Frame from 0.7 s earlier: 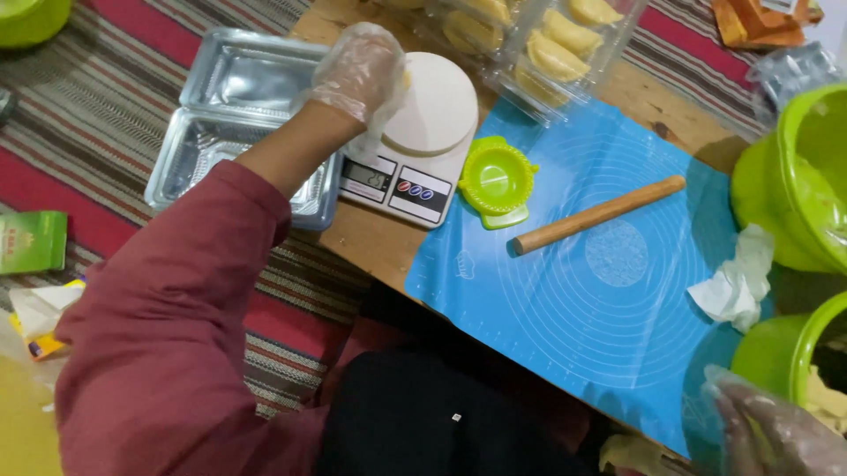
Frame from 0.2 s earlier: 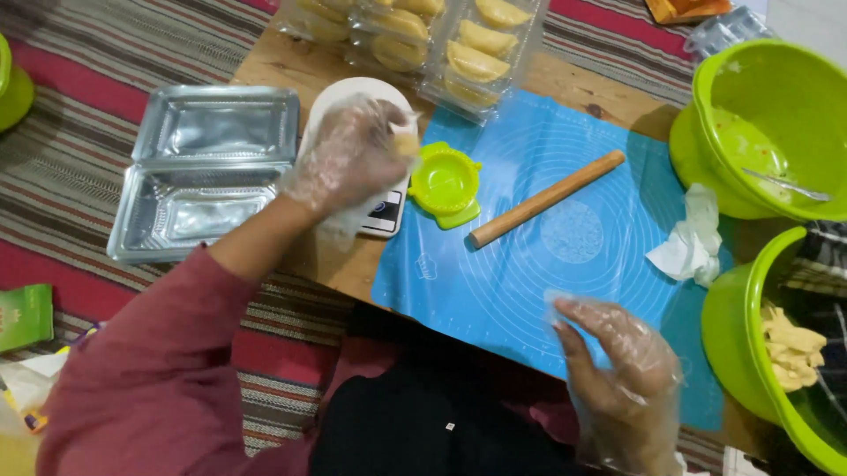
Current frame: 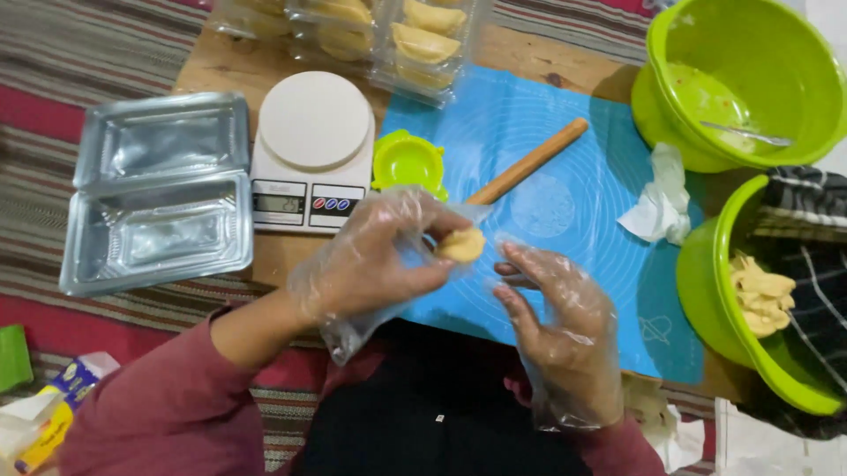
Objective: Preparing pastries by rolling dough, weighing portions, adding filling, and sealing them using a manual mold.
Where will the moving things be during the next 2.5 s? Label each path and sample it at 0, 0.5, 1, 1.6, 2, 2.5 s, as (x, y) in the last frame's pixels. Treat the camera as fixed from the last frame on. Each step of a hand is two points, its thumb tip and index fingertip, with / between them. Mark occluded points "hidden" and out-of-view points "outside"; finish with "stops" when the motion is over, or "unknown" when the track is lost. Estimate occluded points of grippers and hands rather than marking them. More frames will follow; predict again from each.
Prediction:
small piece of yellow dough: (461, 245) (519, 308) (575, 339) (403, 226) (374, 236) (257, 121)
left hand: (454, 255)/(469, 221) (544, 328)/(540, 303) (555, 347)/(578, 331) (412, 234)/(428, 198) (392, 236)/(405, 234) (275, 107)/(281, 90)
right hand: (496, 286)/(504, 248) (535, 310)/(546, 309) (592, 337)/(601, 345) (805, 297)/(805, 294) (799, 290)/(807, 274) (752, 310)/(756, 303)

